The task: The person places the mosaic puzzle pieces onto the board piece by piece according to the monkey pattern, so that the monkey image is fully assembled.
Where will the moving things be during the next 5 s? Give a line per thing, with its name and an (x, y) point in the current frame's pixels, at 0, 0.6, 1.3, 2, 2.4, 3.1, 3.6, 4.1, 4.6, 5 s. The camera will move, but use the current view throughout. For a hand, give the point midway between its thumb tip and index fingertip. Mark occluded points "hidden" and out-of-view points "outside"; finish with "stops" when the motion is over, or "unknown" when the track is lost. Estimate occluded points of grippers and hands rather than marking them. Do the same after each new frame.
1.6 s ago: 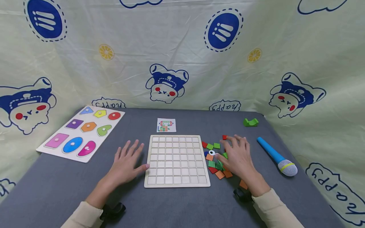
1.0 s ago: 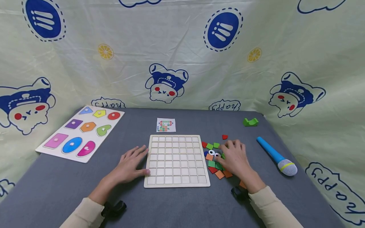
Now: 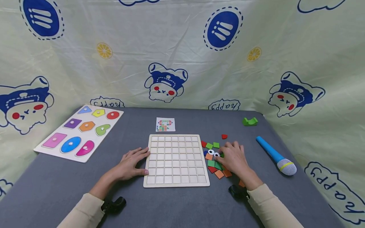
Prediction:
round white eye piece: (217, 155) (217, 154) (203, 148) (175, 146) (170, 145) (206, 149) (215, 152) stops
right hand: (222, 155) (222, 155) (209, 148) (181, 145) (176, 144) (211, 149) (221, 153) (212, 144) (209, 143) (212, 144)

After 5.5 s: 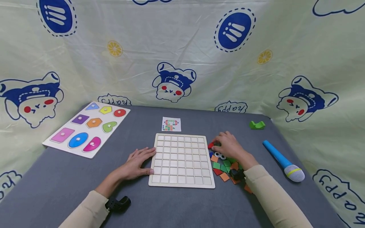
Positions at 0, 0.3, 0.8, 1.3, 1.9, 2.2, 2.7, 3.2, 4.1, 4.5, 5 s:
red quarter-circle tile: (211, 145) (198, 143) (174, 143) (168, 143) stops
right hand: (217, 145) (205, 144) (182, 143) (177, 143) (176, 144) (177, 143) (199, 142) (224, 144) (231, 147) (231, 148) (225, 145)

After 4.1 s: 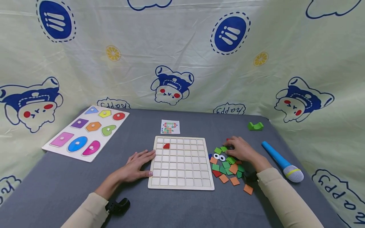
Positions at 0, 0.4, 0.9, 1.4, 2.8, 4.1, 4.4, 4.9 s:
light green square tile: (224, 149) (224, 149) (217, 147) (194, 147) (173, 146) stops
right hand: (230, 148) (230, 149) (224, 147) (201, 147) (181, 146) (211, 145) (220, 147) (224, 149)

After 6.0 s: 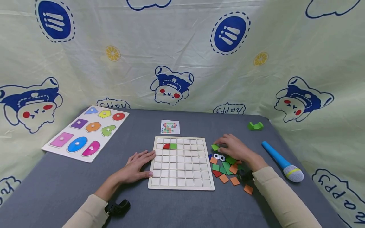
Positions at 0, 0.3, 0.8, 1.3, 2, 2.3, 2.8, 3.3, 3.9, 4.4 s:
light green square tile: (215, 148) (205, 147) (187, 147) (181, 146) stops
right hand: (221, 147) (212, 146) (195, 147) (189, 146) (188, 146) (191, 145) (214, 144) (236, 148) (241, 151) (241, 152)

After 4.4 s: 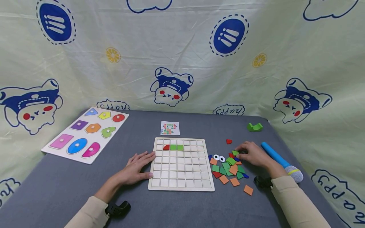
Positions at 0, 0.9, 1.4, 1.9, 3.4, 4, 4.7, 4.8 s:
light green square tile: (235, 153) (205, 148) (191, 148) (188, 148) stops
right hand: (241, 153) (211, 148) (197, 148) (194, 148) (231, 140) (235, 143) (229, 145) (228, 145)

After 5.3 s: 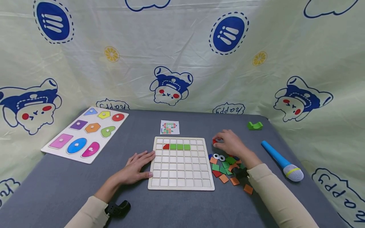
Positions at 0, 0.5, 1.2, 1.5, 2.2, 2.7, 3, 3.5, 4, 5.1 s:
red quarter-circle tile: (214, 141) (197, 144) (193, 146) stops
right hand: (218, 142) (201, 146) (197, 147) (197, 147) (198, 148) (210, 142) (218, 144) (219, 153) (215, 154) (217, 156)

